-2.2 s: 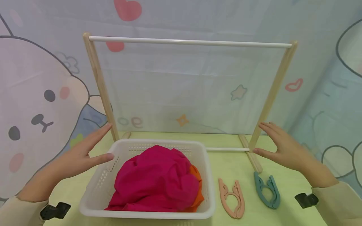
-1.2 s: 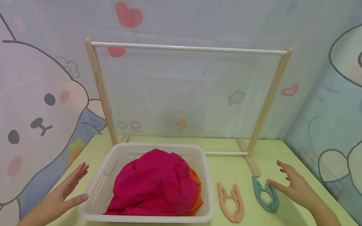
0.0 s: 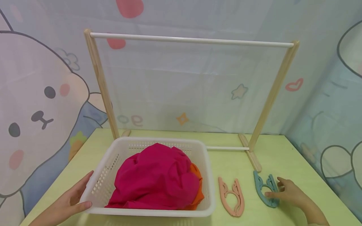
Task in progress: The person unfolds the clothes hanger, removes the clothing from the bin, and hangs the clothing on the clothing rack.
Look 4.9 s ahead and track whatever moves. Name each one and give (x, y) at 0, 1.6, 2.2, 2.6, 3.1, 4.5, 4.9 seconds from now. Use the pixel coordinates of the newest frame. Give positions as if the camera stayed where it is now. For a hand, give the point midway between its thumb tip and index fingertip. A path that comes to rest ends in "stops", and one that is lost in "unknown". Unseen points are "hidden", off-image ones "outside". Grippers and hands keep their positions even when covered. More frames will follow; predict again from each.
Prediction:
teal folding clothes hanger: (266, 190) hidden (260, 188) (260, 186) (259, 181) (258, 144) (254, 135)
left hand: (98, 180) (98, 181) (98, 182) (98, 182) (98, 182) (95, 158) (115, 143)

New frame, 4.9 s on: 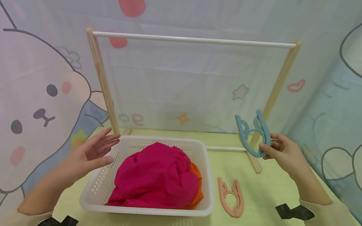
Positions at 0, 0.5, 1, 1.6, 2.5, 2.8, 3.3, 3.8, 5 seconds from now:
teal folding clothes hanger: (253, 135) (241, 127) (219, 124) (201, 127) (195, 134) (197, 137) (198, 143) (194, 139) (182, 137)
left hand: (116, 142) (150, 136) (172, 132) (189, 127) (190, 137) (191, 138) (191, 143) (180, 133) (169, 124)
right hand: (255, 138) (243, 132) (223, 131) (207, 135) (200, 141) (202, 135) (202, 125) (213, 124) (216, 140)

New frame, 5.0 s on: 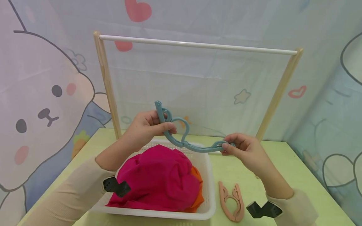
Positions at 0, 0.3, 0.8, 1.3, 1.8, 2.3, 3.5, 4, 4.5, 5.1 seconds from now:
teal folding clothes hanger: (184, 139) (184, 140) (184, 142) (185, 147) (185, 147) (185, 146) (184, 141) (183, 141) (180, 140) (179, 138)
left hand: (172, 126) (172, 126) (172, 128) (176, 130) (174, 130) (173, 129) (167, 123) (164, 122) (163, 121) (161, 119)
right hand: (218, 143) (218, 147) (215, 149) (206, 155) (206, 156) (212, 146) (232, 138) (234, 141) (235, 145) (235, 145)

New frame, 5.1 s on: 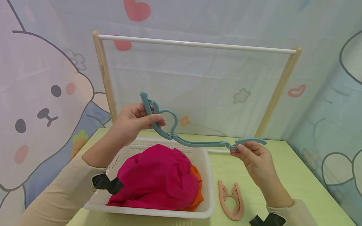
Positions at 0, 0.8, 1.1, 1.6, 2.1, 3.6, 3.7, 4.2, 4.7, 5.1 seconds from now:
teal folding clothes hanger: (178, 137) (177, 131) (180, 132) (186, 135) (189, 142) (199, 135) (199, 135) (199, 134) (201, 131) (203, 131)
left hand: (160, 118) (160, 113) (163, 114) (172, 116) (179, 124) (175, 124) (174, 125) (173, 131) (175, 133) (175, 134)
right hand: (234, 145) (227, 147) (221, 147) (210, 127) (192, 138) (197, 135) (197, 135) (198, 134) (199, 130) (201, 131)

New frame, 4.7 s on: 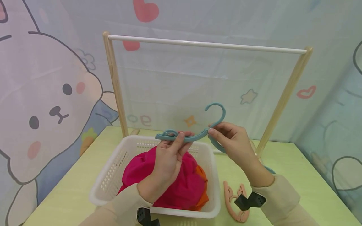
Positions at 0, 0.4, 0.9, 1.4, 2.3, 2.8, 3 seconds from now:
teal folding clothes hanger: (208, 131) (210, 131) (217, 134) (217, 141) (217, 145) (220, 141) (220, 140)
left hand: (182, 132) (182, 133) (183, 136) (187, 148) (187, 147) (181, 133) (178, 131)
right hand: (206, 130) (208, 131) (216, 133) (215, 139) (214, 144) (216, 140) (217, 139)

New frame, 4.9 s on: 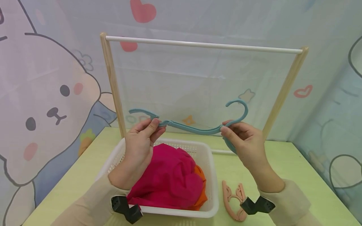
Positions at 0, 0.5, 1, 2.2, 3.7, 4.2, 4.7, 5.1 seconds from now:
teal folding clothes hanger: (220, 128) (218, 129) (221, 130) (234, 143) (231, 147) stops
left hand: (157, 119) (156, 118) (159, 123) (150, 187) (152, 195) (151, 196) (151, 197) (149, 191)
right hand: (218, 128) (215, 128) (217, 129) (231, 142) (228, 146) stops

